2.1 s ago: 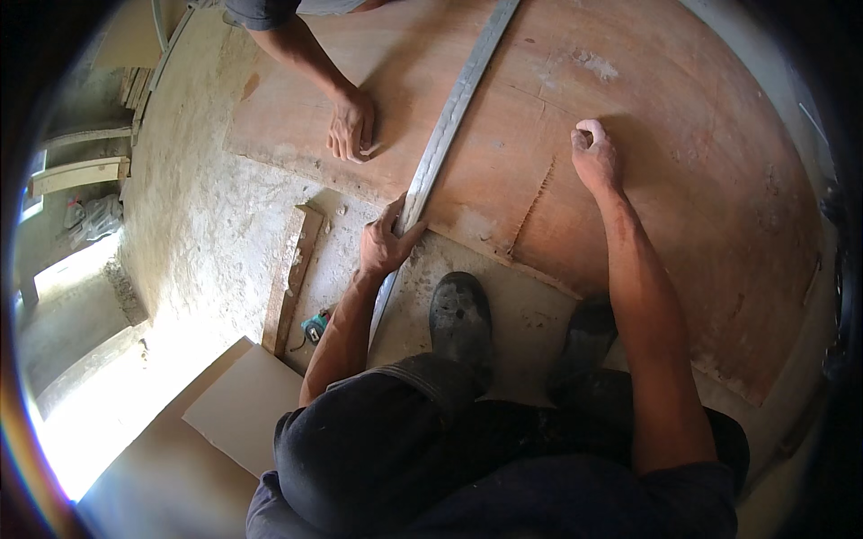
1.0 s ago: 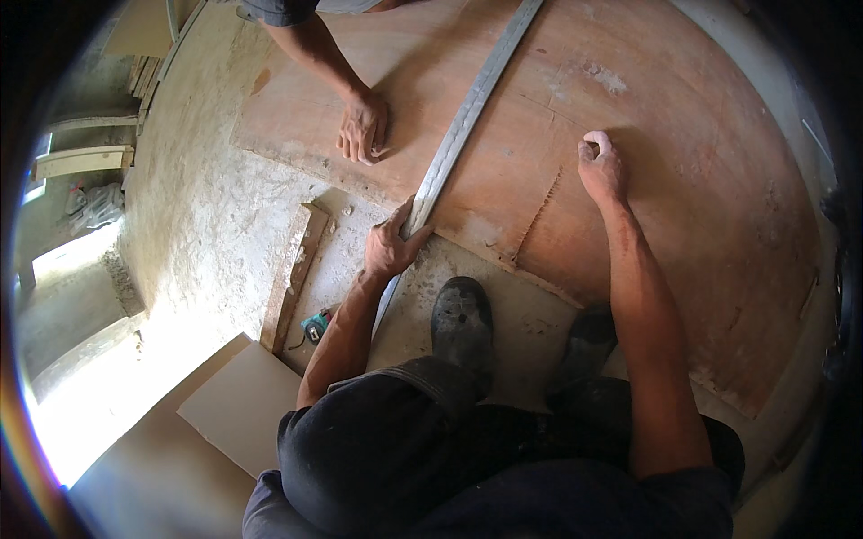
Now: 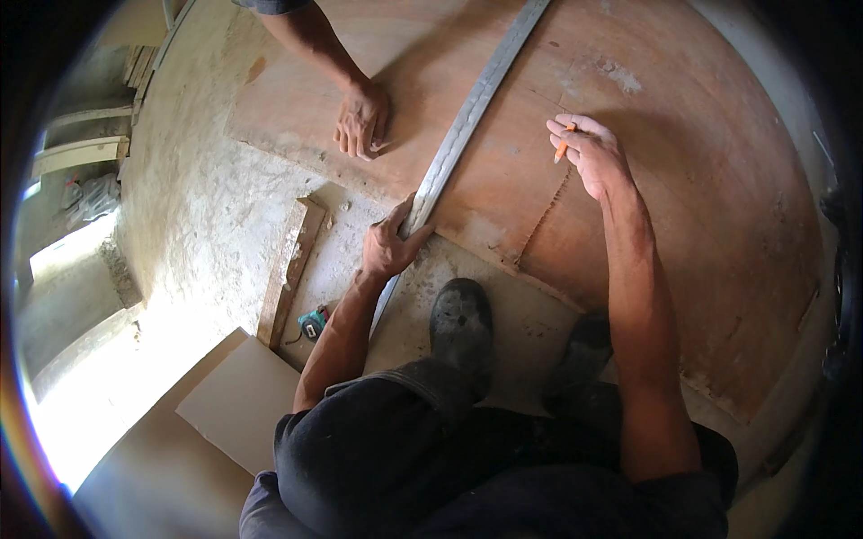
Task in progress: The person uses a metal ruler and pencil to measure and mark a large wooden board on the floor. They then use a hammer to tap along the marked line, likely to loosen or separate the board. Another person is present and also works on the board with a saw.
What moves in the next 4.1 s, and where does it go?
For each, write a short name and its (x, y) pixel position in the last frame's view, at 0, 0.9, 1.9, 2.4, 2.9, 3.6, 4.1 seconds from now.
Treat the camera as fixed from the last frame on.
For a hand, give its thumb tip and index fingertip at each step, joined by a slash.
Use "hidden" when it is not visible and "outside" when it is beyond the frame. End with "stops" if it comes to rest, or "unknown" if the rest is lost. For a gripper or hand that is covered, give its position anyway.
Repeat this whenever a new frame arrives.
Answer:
orange pencil: (564, 144) (523, 67) hidden hidden hidden (469, 147) (471, 150)
right hand: (557, 128)/(556, 120) (526, 66)/(532, 67) (517, 66)/(517, 66) (516, 66)/(516, 66) (515, 66)/(515, 65) (468, 145)/(475, 142) (469, 144)/(478, 143)

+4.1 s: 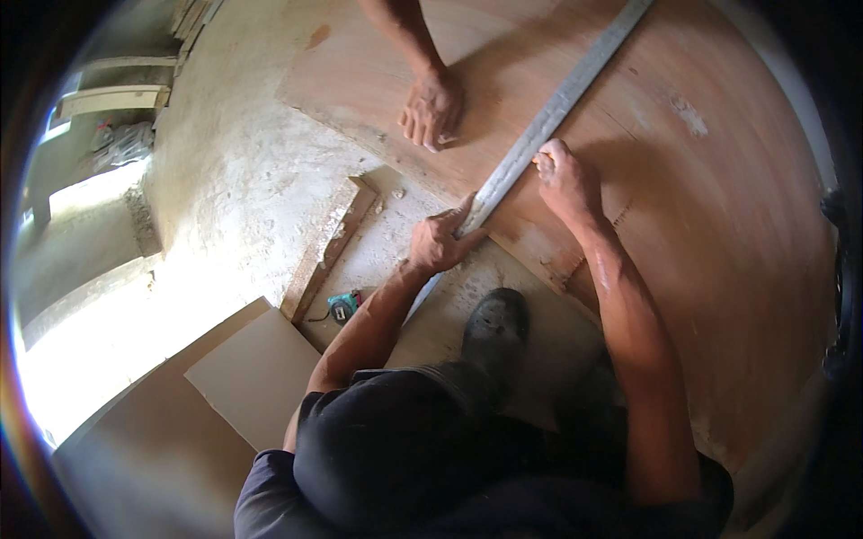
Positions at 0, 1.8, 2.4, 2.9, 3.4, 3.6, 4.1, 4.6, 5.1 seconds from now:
long metal straightedge: (531, 139) (531, 138) (536, 129) (546, 118) (541, 131) (539, 135) (543, 151) (511, 147) hidden
orange pencil: (537, 160) (594, 85) (605, 129) (612, 172) hidden hidden hidden hidden (601, 194)
left hand: (485, 235)/(471, 194) (479, 236)/(466, 199) (481, 232)/(467, 193) (484, 231)/(471, 203) (471, 257)/(457, 234) (465, 270)/(451, 249) (465, 299)/(449, 284) (456, 301)/(436, 280) (97, 269)/(112, 159)
right hand: (536, 154)/(544, 155) (594, 79)/(596, 78) (524, 160)/(531, 161) (613, 173)/(618, 181) (611, 190)/(598, 184) (605, 195)/(597, 193) (609, 192)/(602, 194) (606, 188)/(599, 192) (565, 204)/(576, 181)

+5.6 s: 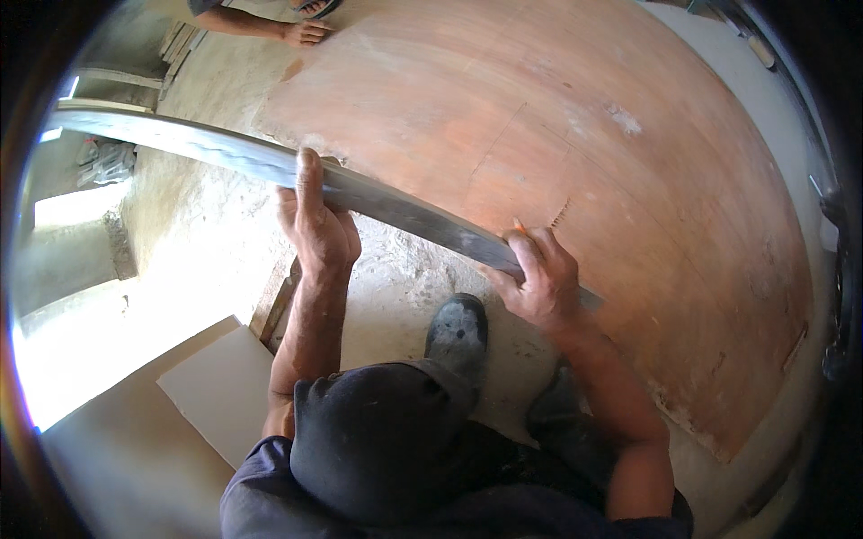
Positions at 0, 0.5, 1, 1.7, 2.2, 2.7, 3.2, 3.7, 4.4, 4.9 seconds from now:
long metal straightedge: (283, 166) (361, 165) (389, 154) (420, 174) (426, 175) (407, 161) (396, 152) (412, 160) (379, 140) (419, 166)
orange pencil: (520, 228) (563, 253) (589, 270) (587, 267) (590, 266) hidden hidden hidden hidden hidden
left hand: (293, 156)/(306, 154) (334, 132)/(322, 149) (356, 122)/(328, 136) (339, 118)/(321, 136) (343, 115)/(325, 137) (348, 123)/(312, 131) (355, 126)/(334, 123) (432, 179)/(377, 144) stops
right hand: (488, 271)/(506, 231) (555, 298)/(568, 273) (566, 294)/(580, 271) (567, 288)/(579, 263) (568, 288)/(580, 261) (568, 289)/(581, 264) (567, 287)/(581, 260) (572, 275)/(580, 250) (357, 108)/(358, 111) (395, 136)/(397, 135)

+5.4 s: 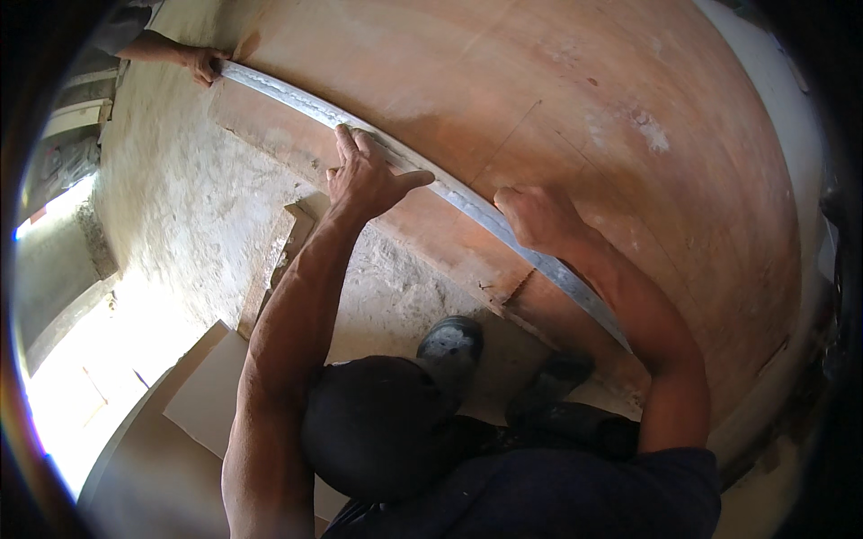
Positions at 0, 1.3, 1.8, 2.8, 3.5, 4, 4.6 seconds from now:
long metal straightedge: (411, 163) (338, 126) (413, 158) (437, 176) (411, 156) (420, 161) (352, 214)
orange pencil: hidden hidden hidden (633, 302) (624, 292) (623, 290) (615, 331)
left hand: (428, 178)/(356, 134) (418, 182)/(376, 130) (431, 177)/(358, 130) (431, 175)/(362, 120) (429, 178)/(359, 120) (429, 174)/(359, 122) (282, 156)/(267, 163)
right hand: (514, 208)/(513, 209) (308, 99)/(312, 103) (504, 207)/(497, 203) (610, 328)/(624, 307) (603, 321)/(616, 300) (597, 320)/(615, 296) (598, 363)/(610, 344)

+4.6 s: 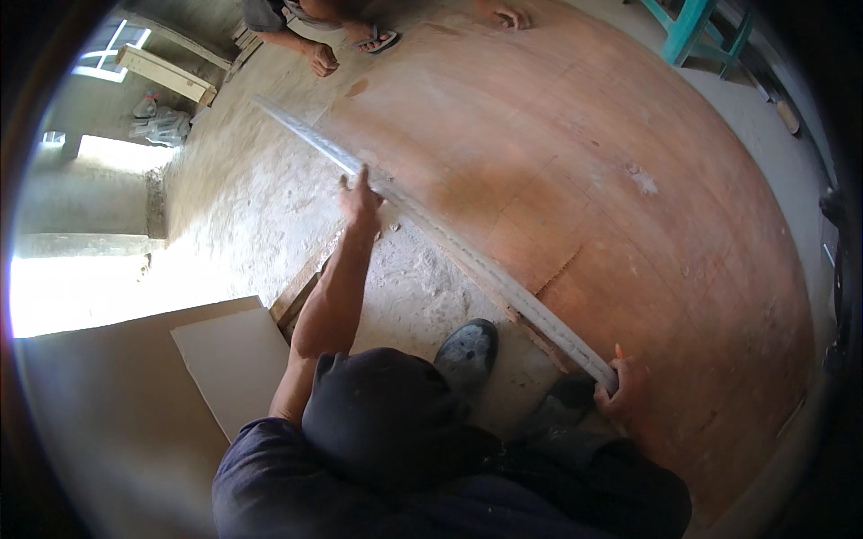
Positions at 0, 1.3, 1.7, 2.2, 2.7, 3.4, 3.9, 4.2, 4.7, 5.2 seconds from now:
long metal straightedge: (411, 212) (555, 109) (829, 258) (830, 318) (804, 389) (778, 436) (753, 406) (753, 371) (761, 455) (759, 456)
orange pencil: (619, 353) hidden hidden (705, 427) (686, 501) outside (649, 534) outside outside outside
left hand: (366, 167)/(349, 176) (475, 200)/(471, 183) (489, 215)/(495, 196) (501, 289)/(514, 270) (525, 242)/(525, 229) (657, 298)/(668, 278) (728, 414)/(744, 390) stops
right hand: (604, 387)/(614, 365) (683, 341)/(694, 341) (718, 389)/(719, 397) (673, 440)/(679, 439) outside outside (640, 527)/(651, 530) (656, 516)/(669, 518) outside (694, 535)/outside

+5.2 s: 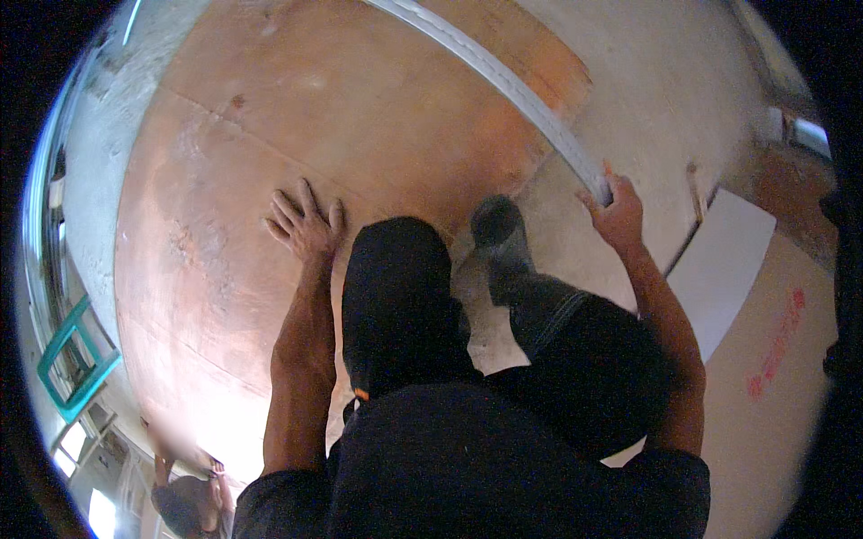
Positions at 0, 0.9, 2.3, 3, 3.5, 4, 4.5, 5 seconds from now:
long metal straightedge: (452, 38) (332, 87) (355, 116) (360, 114) (344, 104) (344, 104) (345, 106) (352, 112)
orange pencil: (607, 170) (529, 203) (518, 225) stops
left hand: (337, 201)/(300, 180) (334, 210)/(303, 182) (311, 79)/(279, 76) (320, 76)/(269, 76) stops
right hand: (582, 198)/(607, 169) (514, 228)/(525, 206) (509, 252)/(511, 225) (513, 249)/(516, 213) stops

